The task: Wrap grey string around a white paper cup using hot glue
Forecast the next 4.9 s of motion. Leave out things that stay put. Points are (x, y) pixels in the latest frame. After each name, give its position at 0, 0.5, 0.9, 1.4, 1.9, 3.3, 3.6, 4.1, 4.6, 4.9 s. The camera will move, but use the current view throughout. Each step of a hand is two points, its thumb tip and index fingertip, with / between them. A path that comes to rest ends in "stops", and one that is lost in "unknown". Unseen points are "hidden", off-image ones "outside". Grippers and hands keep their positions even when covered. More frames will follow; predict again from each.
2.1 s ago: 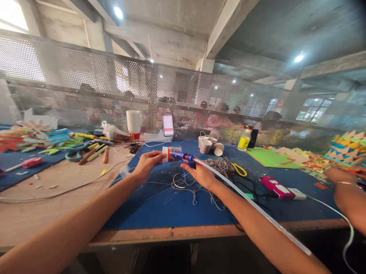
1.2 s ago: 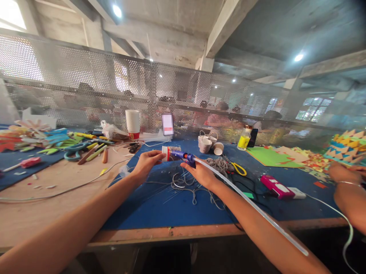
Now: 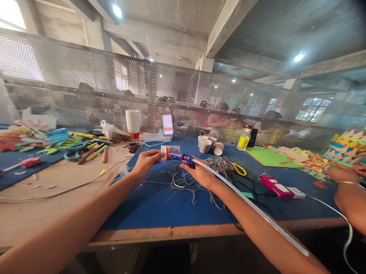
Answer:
white paper cup wrapped in grey string: (170, 152) (169, 152) (169, 152) (169, 153) (169, 154) (175, 155) (177, 161) (181, 172) stops
blue hot glue gun: (186, 159) (186, 160) (185, 159) (198, 150) (197, 155) hidden hidden (195, 161) stops
left hand: (167, 153)/(166, 154) (166, 153)/(165, 154) (166, 153)/(165, 154) (166, 153)/(164, 155) (166, 152)/(165, 154) (170, 155)/(170, 157) (173, 160)/(173, 163) (177, 167)/(176, 171) stops
right hand: (181, 165)/(185, 162) (181, 166)/(185, 163) (180, 166)/(184, 163) (193, 154)/(194, 158) (194, 159)/(199, 166) (177, 166)/(181, 167) (185, 156)/(186, 158) (189, 151)/(190, 154) stops

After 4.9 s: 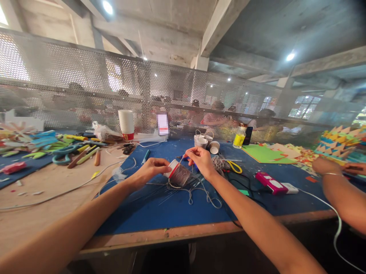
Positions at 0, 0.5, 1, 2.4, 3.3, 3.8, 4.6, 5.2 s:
white paper cup wrapped in grey string: (178, 173) (178, 173) (178, 173) (178, 171) (178, 169) (175, 160) (175, 161) (173, 159)
left hand: (172, 169)/(173, 173) (172, 169)/(173, 173) (172, 168)/(173, 172) (172, 167)/(171, 170) (170, 165)/(170, 167) (168, 159)/(168, 161) (169, 161)/(170, 163) (169, 159)/(169, 160)
right hand: (186, 150)/(188, 153) (186, 150)/(188, 153) (187, 151)/(188, 154) (182, 161)/(185, 162) (180, 160)/(184, 161) (181, 156)/(181, 155) (180, 161)/(177, 155) (180, 159)/(181, 160)

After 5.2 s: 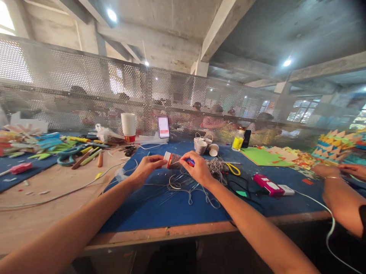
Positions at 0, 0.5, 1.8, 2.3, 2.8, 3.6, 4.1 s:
white paper cup wrapped in grey string: (173, 161) (170, 158) (169, 156) (169, 155) (166, 153) stops
blue hot glue gun: (190, 161) (190, 161) (196, 143) (191, 149) (184, 157) stops
left hand: (169, 160)/(170, 162) (165, 159)/(166, 159) (164, 156)/(164, 157) stops
right hand: (181, 161)/(181, 162) (197, 157)/(198, 161) (192, 151)/(193, 151) (185, 154)/(183, 159) (179, 162)/(180, 159) (178, 164)/(181, 161) (178, 164)/(182, 161)

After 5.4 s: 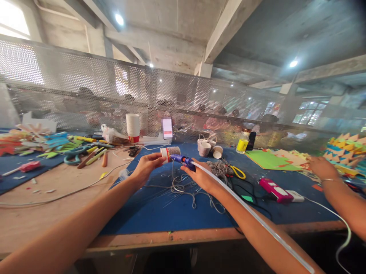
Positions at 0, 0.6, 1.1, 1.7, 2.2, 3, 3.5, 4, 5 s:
white paper cup wrapped in grey string: (170, 153) (170, 153) (169, 153) (169, 154) (169, 153) (170, 155) (173, 156) (172, 154) (177, 163)
blue hot glue gun: (186, 161) (186, 162) (186, 162) (186, 163) (186, 162) (201, 152) (197, 160) hidden hidden
left hand: (168, 157)/(168, 156) (168, 157)/(168, 155) (168, 156)/(168, 155) (167, 156)/(167, 155) (166, 156)/(166, 155) (166, 157)/(167, 155) (167, 157)/(166, 156) (167, 157)/(167, 156) (174, 164)/(175, 165)
right hand: (182, 167)/(187, 165) (182, 167)/(186, 165) (182, 168)/(186, 165) (182, 169)/(186, 167) (182, 168)/(185, 166) (198, 155)/(196, 162) (197, 161)/(203, 167) (182, 164)/(182, 166) (180, 157)/(180, 159)

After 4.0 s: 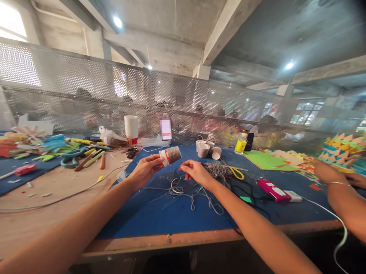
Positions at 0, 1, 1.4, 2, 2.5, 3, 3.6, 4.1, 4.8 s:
white paper cup wrapped in grey string: (170, 155) (176, 164) (178, 167) (179, 168) (179, 168) (179, 171) (179, 172) (177, 163) (178, 157)
left hand: (166, 159)/(165, 158) (172, 166)/(174, 166) (174, 168)/(175, 169) (174, 169)/(175, 171) (175, 170)/(175, 171) (174, 170)/(176, 172) (173, 172)/(175, 173) (171, 165)/(173, 166) (175, 166)/(175, 164)
right hand: (181, 166)/(181, 167) (179, 158)/(178, 161) (179, 157)/(181, 160) (180, 157)/(181, 160) (180, 158)/(181, 161) (180, 160)/(181, 162) (180, 161)/(182, 165) (179, 164)/(181, 159) (179, 161)/(183, 155)

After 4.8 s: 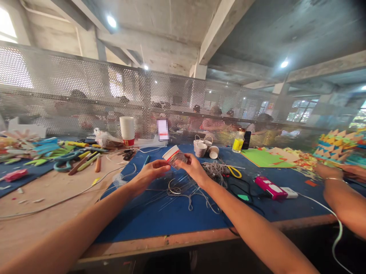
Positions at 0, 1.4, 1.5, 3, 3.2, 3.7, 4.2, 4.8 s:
white paper cup wrapped in grey string: (174, 158) (168, 161) (168, 162) (165, 158) (164, 155) (162, 154) (159, 154) (158, 154)
blue hot glue gun: (187, 162) (187, 162) (187, 162) (187, 162) (187, 162) (193, 164) (198, 145) (186, 150)
left hand: (172, 166)/(172, 164) (169, 162)/(173, 159) (169, 163)/(173, 159) (166, 162)/(168, 155) (164, 159)/(166, 154) (163, 159)/(165, 154) (162, 159)/(164, 152) (163, 159)/(162, 153)
right hand: (175, 161)/(180, 156) (175, 163)/(177, 164) (178, 161)/(179, 164) (187, 156)/(186, 159) (200, 155)/(200, 156) (194, 167)/(200, 170) (198, 148)/(195, 152) (184, 158)/(182, 158)

